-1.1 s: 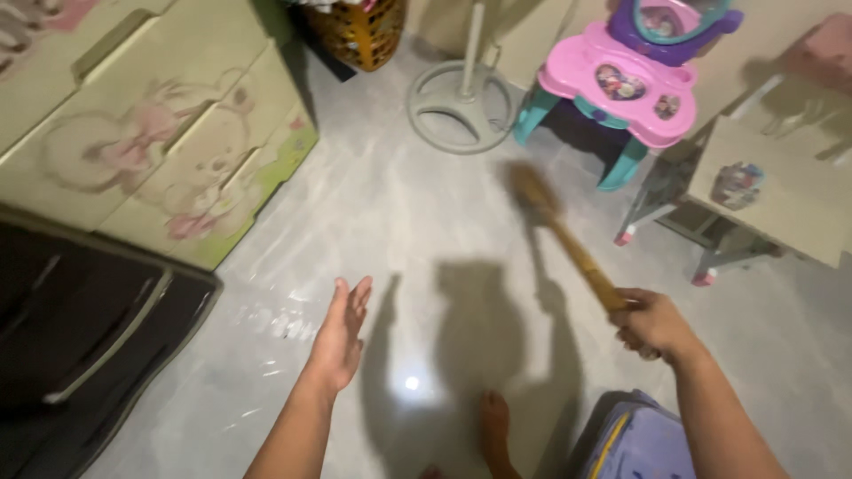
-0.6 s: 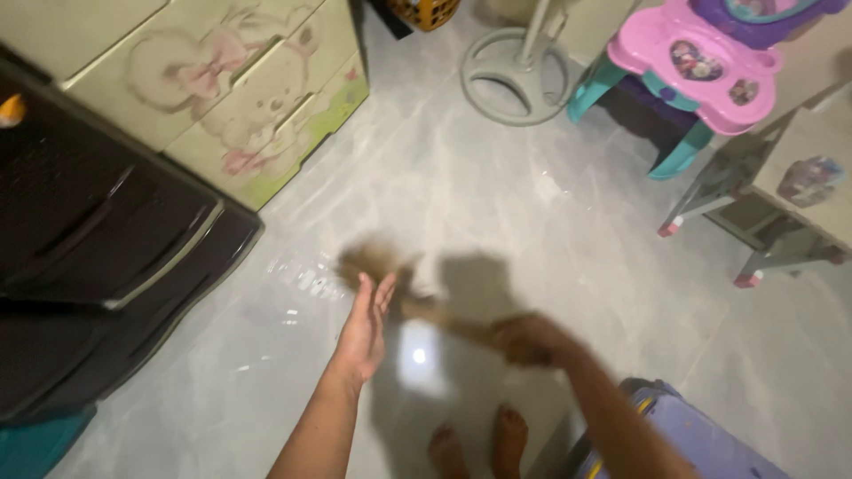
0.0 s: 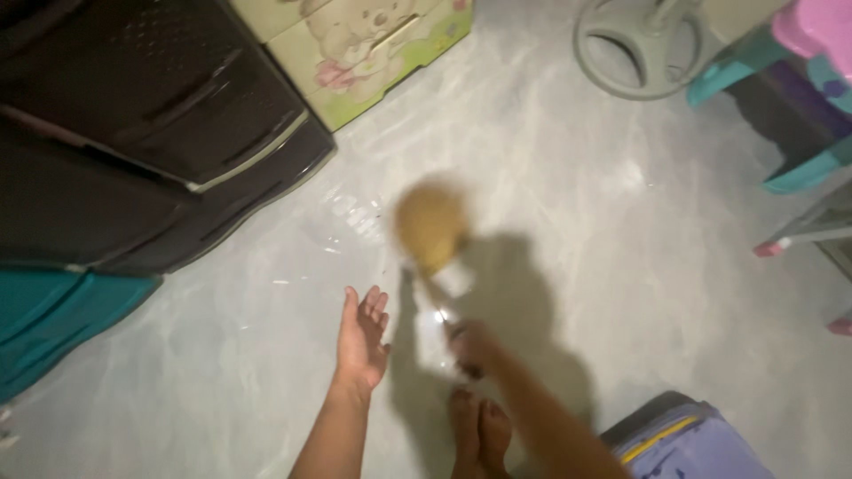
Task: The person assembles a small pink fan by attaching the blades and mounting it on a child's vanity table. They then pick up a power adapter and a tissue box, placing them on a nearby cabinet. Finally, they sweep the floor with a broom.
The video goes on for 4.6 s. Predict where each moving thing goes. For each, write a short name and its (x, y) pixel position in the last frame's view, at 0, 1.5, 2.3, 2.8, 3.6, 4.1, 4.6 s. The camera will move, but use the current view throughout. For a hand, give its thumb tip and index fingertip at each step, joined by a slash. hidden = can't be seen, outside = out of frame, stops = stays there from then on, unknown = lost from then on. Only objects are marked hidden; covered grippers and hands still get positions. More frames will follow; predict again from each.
wooden-handled straw broom: (430, 282) (557, 246) (542, 324) (821, 283) outside outside outside
left hand: (346, 288)/(377, 286) (341, 313)/(374, 308) (476, 317)/(492, 315) (710, 217)/(698, 228) outside/(804, 36) outside outside
right hand: (469, 339)/(466, 327) (593, 339)/(596, 317) (624, 423)/(608, 391) outside/(805, 317) outside outside outside

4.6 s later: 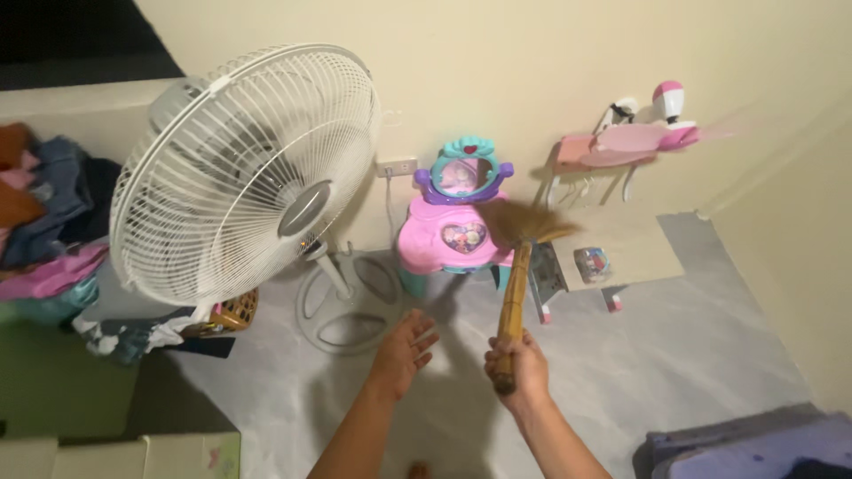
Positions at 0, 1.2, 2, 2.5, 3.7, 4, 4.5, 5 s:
wooden-handled straw broom: (516, 282) (599, 247) (586, 233) (591, 222) (551, 283) (505, 319) (413, 367) (418, 355)
pink toy vanity table: (461, 233) (461, 233) (471, 260) (480, 273) (449, 339) (417, 372) (331, 393) (300, 382)
left hand: (413, 314)/(422, 313) (489, 237)/(476, 232) (478, 192)/(463, 162) (478, 202)/(470, 191) (419, 318)/(402, 314) (375, 363)/(354, 363) (266, 368)/(250, 358) (282, 313)/(250, 312)
right hand: (503, 346)/(507, 328) (708, 279)/(678, 267) (635, 229)/(625, 230) (640, 226)/(635, 230) (587, 269)/(589, 272) (527, 305)/(529, 303) (448, 341)/(440, 339) (468, 312)/(464, 315)

